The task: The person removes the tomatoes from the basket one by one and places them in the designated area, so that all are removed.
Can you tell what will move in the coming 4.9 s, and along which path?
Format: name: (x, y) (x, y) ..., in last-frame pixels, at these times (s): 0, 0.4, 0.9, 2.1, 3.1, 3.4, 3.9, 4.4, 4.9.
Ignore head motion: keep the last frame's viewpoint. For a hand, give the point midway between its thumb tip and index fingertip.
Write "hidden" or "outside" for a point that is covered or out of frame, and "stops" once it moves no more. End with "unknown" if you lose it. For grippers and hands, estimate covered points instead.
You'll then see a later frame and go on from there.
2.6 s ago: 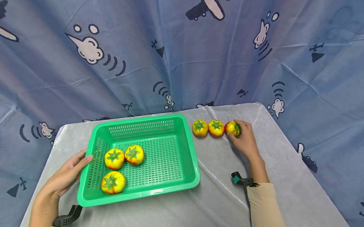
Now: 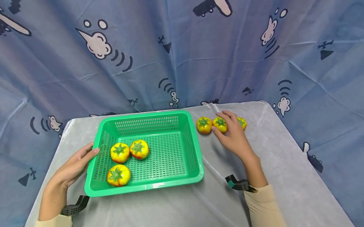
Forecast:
right hand: (220, 121) (205, 122) (186, 126) (154, 136) (143, 147) (143, 150) (143, 149) (145, 148) (147, 145)

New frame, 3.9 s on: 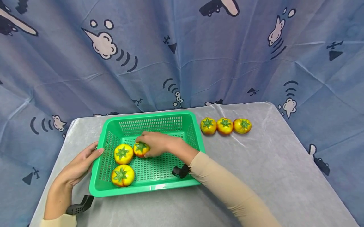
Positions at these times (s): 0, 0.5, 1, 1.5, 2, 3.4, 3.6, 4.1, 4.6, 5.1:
yellow-red tomato: (142, 149) (145, 148) (147, 145) (150, 143) (170, 134) (213, 134) (214, 137) (212, 141) stops
right hand: (147, 150) (149, 149) (151, 146) (155, 143) (175, 135) (219, 134) (220, 137) (218, 141) stops

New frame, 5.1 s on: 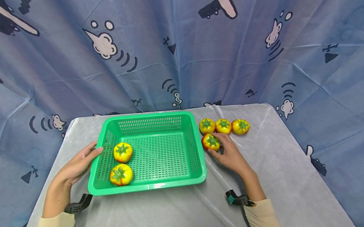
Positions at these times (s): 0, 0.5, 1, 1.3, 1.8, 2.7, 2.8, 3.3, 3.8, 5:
yellow-red tomato: (121, 175) (121, 175) (121, 175) (121, 175) (121, 175) (121, 175) (121, 175) (120, 176) (119, 175) (147, 156)
right hand: (216, 142) (215, 142) (214, 133) (206, 124) (165, 136) (124, 173) (121, 175) (124, 179) (126, 179) (152, 159)

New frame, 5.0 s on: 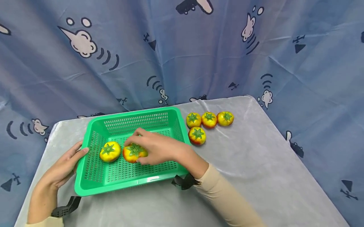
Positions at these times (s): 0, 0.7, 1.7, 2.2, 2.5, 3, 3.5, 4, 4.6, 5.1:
yellow-red tomato: (135, 153) (172, 133) (208, 128) (213, 129) (214, 129) (213, 131) (212, 133) stops
right hand: (139, 154) (178, 133) (213, 127) (218, 128) (218, 128) (218, 129) (218, 131) (218, 132) (218, 130) (218, 125)

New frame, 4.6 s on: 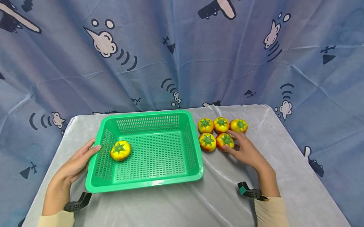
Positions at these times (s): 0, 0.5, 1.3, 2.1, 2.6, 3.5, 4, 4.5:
right hand: (231, 138) (232, 133) (217, 128) (180, 125) (157, 127) (128, 138) (123, 141) (123, 151)

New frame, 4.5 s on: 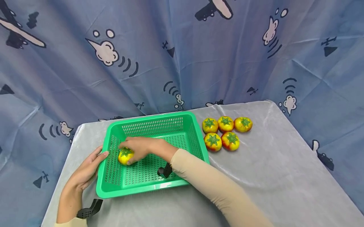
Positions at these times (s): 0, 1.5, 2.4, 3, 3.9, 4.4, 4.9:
yellow-red tomato: (127, 156) (134, 146) (168, 134) (194, 129) (229, 128) (237, 130) (246, 132)
right hand: (130, 155) (138, 147) (171, 134) (199, 129) (233, 127) (242, 129) (250, 130)

